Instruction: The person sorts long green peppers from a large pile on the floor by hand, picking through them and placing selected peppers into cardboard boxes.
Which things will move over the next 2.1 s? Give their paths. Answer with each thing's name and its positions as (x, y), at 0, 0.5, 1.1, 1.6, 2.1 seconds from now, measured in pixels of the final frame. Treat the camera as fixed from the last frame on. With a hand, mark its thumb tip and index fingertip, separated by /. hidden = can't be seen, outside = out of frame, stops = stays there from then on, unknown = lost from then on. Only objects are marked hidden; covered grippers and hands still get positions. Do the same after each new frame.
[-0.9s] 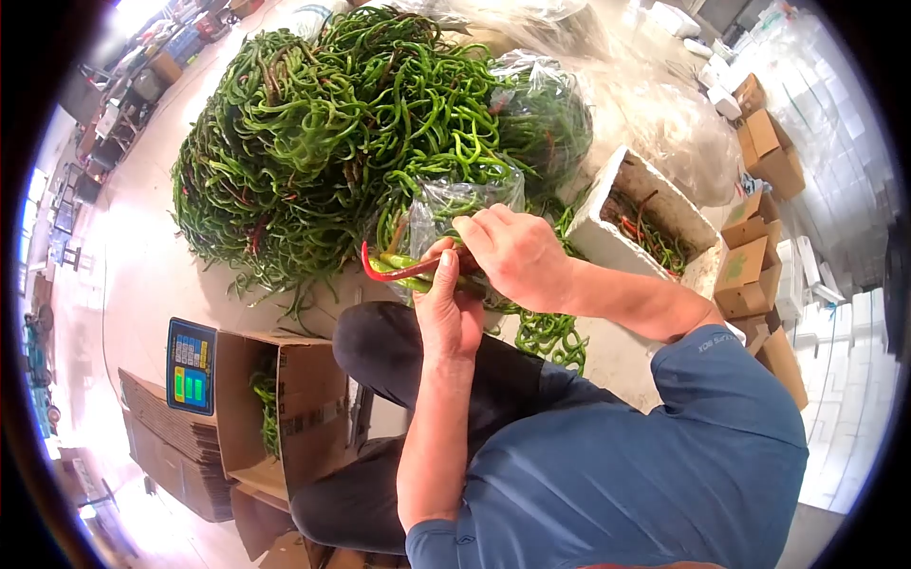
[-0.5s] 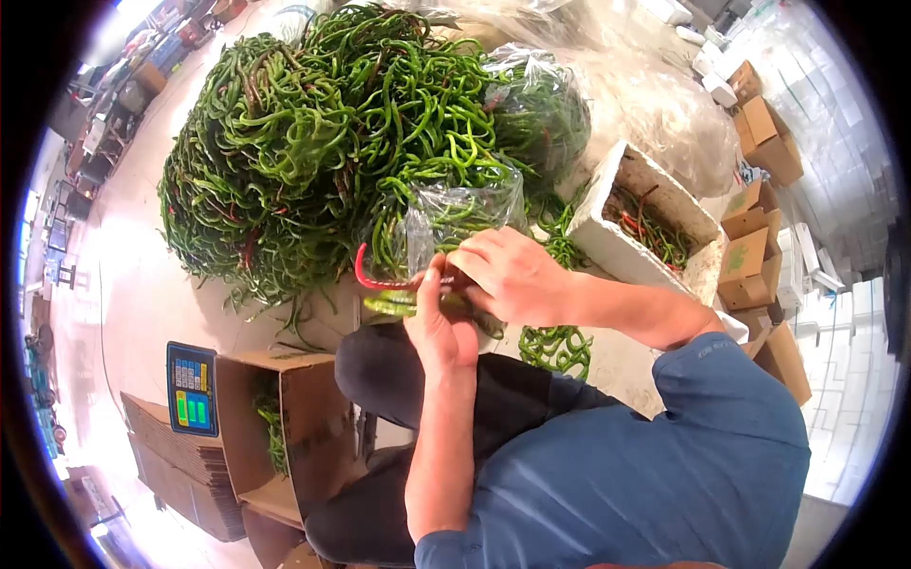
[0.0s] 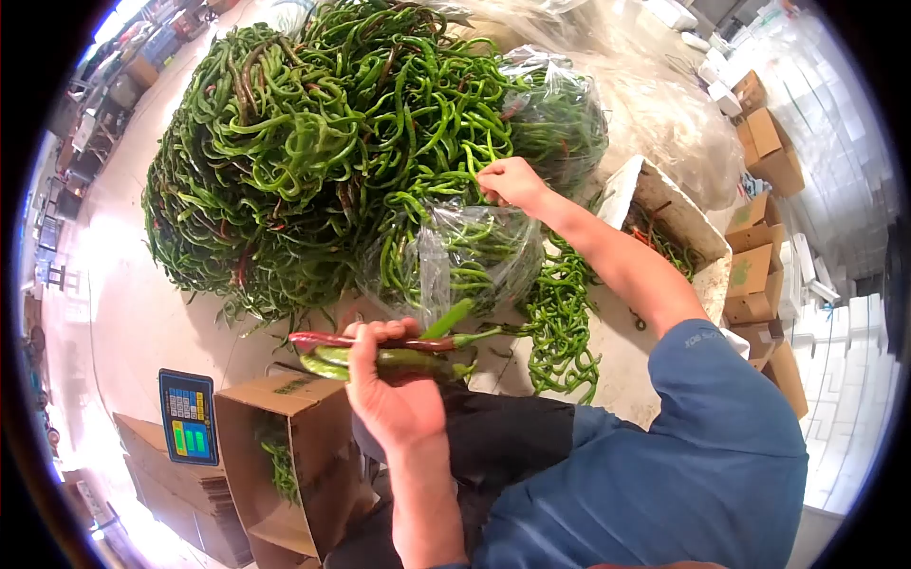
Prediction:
bunch of red and green peppers: (384, 356) (368, 324) (368, 310) (375, 304) (381, 284)
left hand: (359, 332)/(366, 327) (360, 304)/(365, 303) (375, 288)/(379, 289) (385, 284)/(386, 284) (399, 265)/(399, 264)
right hand: (480, 181)/(477, 185) (466, 125)/(464, 124) (443, 140)/(451, 144) (438, 141)/(442, 146) (483, 146)/(495, 136)

